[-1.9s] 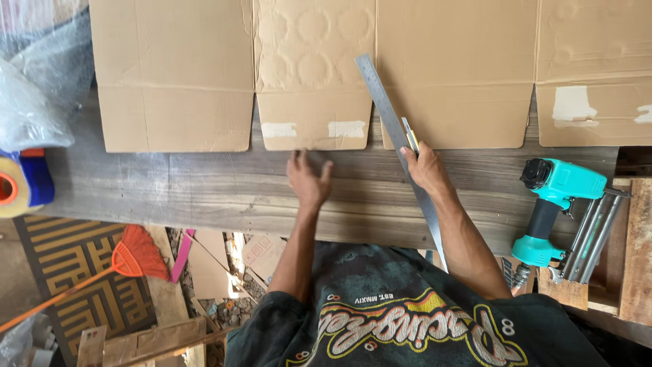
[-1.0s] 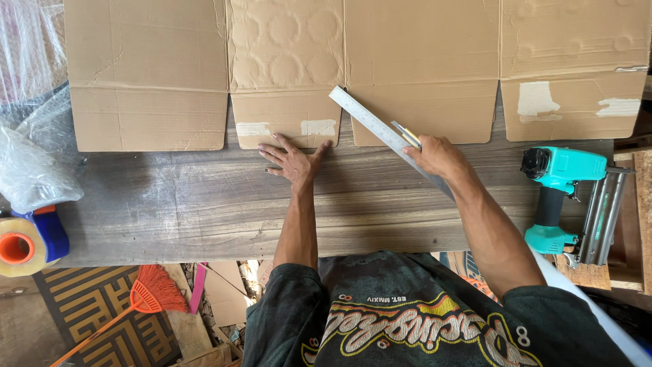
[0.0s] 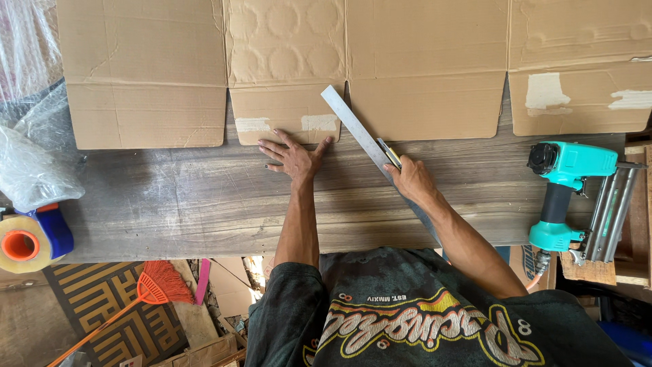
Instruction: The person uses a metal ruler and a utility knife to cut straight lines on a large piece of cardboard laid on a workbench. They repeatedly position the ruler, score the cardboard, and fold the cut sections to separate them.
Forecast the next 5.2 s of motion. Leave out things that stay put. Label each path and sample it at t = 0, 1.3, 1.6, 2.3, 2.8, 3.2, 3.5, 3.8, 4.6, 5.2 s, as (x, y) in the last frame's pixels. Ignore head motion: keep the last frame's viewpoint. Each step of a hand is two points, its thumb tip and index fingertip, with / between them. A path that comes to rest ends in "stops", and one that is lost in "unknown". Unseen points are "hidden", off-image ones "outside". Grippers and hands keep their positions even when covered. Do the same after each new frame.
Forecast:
long metal ruler: (405, 192) (401, 186) (402, 181) (427, 183) (430, 187) (429, 186) (433, 181) (445, 172) (421, 164) (388, 169)
yellow utility knife: (391, 155) (394, 152) (401, 152) (438, 163) (441, 165) (439, 164) (442, 160) (465, 143) (440, 133) (392, 137)
large flattened cardboard box: (346, 58) (346, 58) (346, 58) (346, 58) (346, 58) (346, 58) (346, 58) (348, 60) (307, 62) (249, 79)
left hand: (333, 139)/(276, 131) (332, 139)/(275, 131) (333, 138)/(281, 128) (400, 154)/(381, 126) (427, 155)/(415, 128) (417, 151)/(403, 126) (363, 140)/(341, 129) (311, 137)/(288, 158) (287, 133)/(284, 131) (298, 135)/(263, 125)
right hand: (387, 166)/(401, 172) (387, 161)/(401, 170) (394, 162)/(406, 171) (428, 168)/(438, 182) (428, 170)/(440, 182) (428, 170)/(439, 182) (431, 166)/(451, 166) (441, 148)/(488, 141) (418, 143)/(459, 129) (378, 146)/(405, 130)

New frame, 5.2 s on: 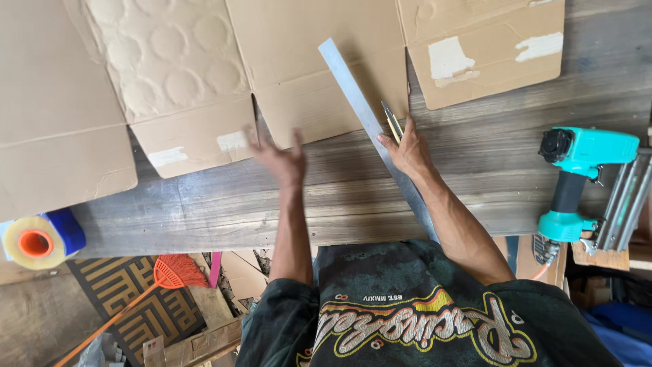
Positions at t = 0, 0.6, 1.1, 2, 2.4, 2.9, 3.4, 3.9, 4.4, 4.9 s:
long metal ruler: (390, 159) (431, 175) (448, 175) (452, 165) stops
yellow utility knife: (394, 124) (435, 158) (467, 125) (473, 113) (477, 106) (453, 110) (472, 97) (480, 97) stops
large flattened cardboard box: (244, 66) (283, 44) stops
left hand: (296, 126)/(258, 118) (425, 127)/(410, 77) (443, 135)/(437, 78) (450, 106)/(449, 73) (447, 107)/(449, 71) (453, 118)/(432, 63) (453, 119)/(428, 64) (454, 119)/(428, 66) (456, 113)/(438, 67) (456, 109)/(438, 66)
right hand: (379, 134)/(408, 116) (427, 161)/(445, 167) (458, 136)/(464, 146) (474, 121)/(473, 130) (480, 122)/(484, 105) (460, 121)/(459, 109) (476, 114)/(480, 98) (481, 112)/(490, 97) (480, 115)/(486, 102) (482, 112)/(490, 98)

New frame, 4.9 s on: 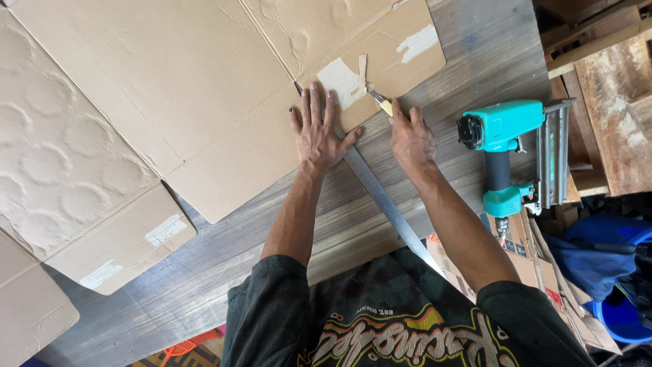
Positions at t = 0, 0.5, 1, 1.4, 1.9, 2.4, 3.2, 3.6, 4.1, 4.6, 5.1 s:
long metal ruler: (379, 194) (379, 194) (379, 194) (379, 194) (379, 194) (374, 187) (386, 185) (390, 182) stops
yellow utility knife: (386, 105) (399, 96) (385, 104) (423, 86) (386, 115) stops
left hand: (363, 130)/(331, 92) (364, 130)/(331, 92) (363, 127)/(329, 89) (361, 130)/(325, 91) (362, 129)/(325, 90) (355, 119)/(318, 98) (368, 145)/(341, 98) (370, 141)/(343, 98) (361, 131)/(348, 104) stops
right hand: (392, 119)/(394, 102) (399, 110)/(404, 92) (386, 111)/(383, 96) (420, 100)/(422, 99) (385, 127)/(393, 120) (362, 145)/(386, 125) (369, 147)/(381, 126) (370, 144)/(380, 126) (375, 148)/(384, 125) stops

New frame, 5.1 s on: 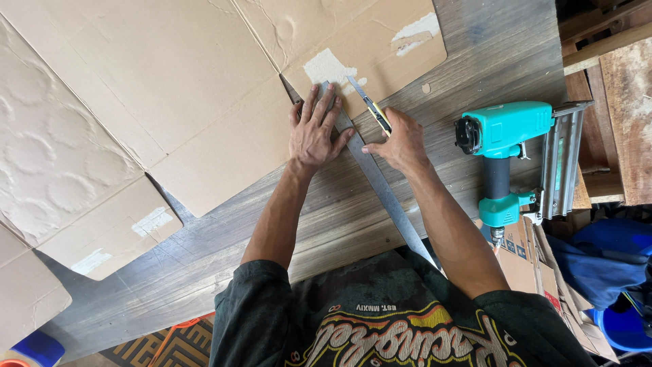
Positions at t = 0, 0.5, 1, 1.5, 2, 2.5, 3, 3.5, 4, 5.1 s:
yellow utility knife: (376, 114) (375, 113) (372, 106) (373, 105) (372, 104) (371, 104) (370, 104) (368, 110) (363, 107) (361, 102)
right hand: (368, 147)/(377, 123) (367, 149)/(377, 124) (361, 126)/(379, 119) (361, 128)/(380, 121) (361, 128)/(376, 121) (364, 128)/(376, 121) (362, 128)/(376, 121) (365, 124)/(373, 126) (364, 118)/(368, 128) (361, 117)/(366, 124)

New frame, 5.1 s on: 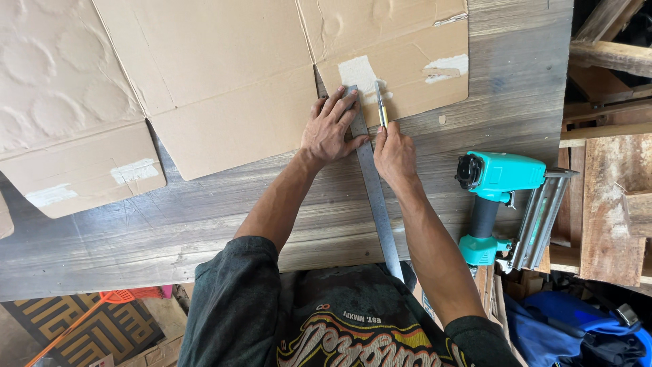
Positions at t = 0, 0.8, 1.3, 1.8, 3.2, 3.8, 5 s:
yellow utility knife: (383, 114) (380, 115) (370, 116) (369, 117) (374, 143) (382, 155) (397, 60)
right hand: (379, 128)/(381, 137) (377, 130)/(381, 137) (367, 131)/(373, 136) (364, 132)/(373, 135) (378, 160)/(381, 163) (378, 176)/(388, 177) (372, 68)/(384, 69)

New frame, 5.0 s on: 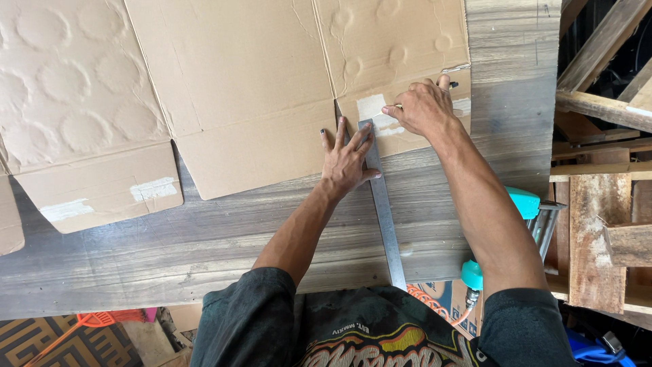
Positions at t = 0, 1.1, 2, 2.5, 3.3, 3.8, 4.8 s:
long metal ruler: (386, 226) (386, 227) (368, 234) (341, 229) (305, 225) (309, 213) (389, 206)
yellow utility knife: (407, 102) (417, 104) (350, 148) (288, 161) (238, 140) (241, 135) (223, 161)
large flattened cardboard box: (209, 92) (209, 92) (209, 92) (209, 92) (194, 97) (194, 99) (247, 93)
left hand: (380, 174)/(372, 136) (379, 175)/(372, 136) (348, 189)/(340, 144) (310, 191)/(280, 159) (264, 170)/(229, 133) (271, 164)/(243, 130) (252, 171)/(243, 167)
right hand: (386, 108)/(395, 108) (399, 108)/(411, 109) (338, 158)/(349, 167) (283, 171)/(302, 175) (232, 153)/(261, 152) (236, 152)/(266, 146) (222, 172)/(244, 163)

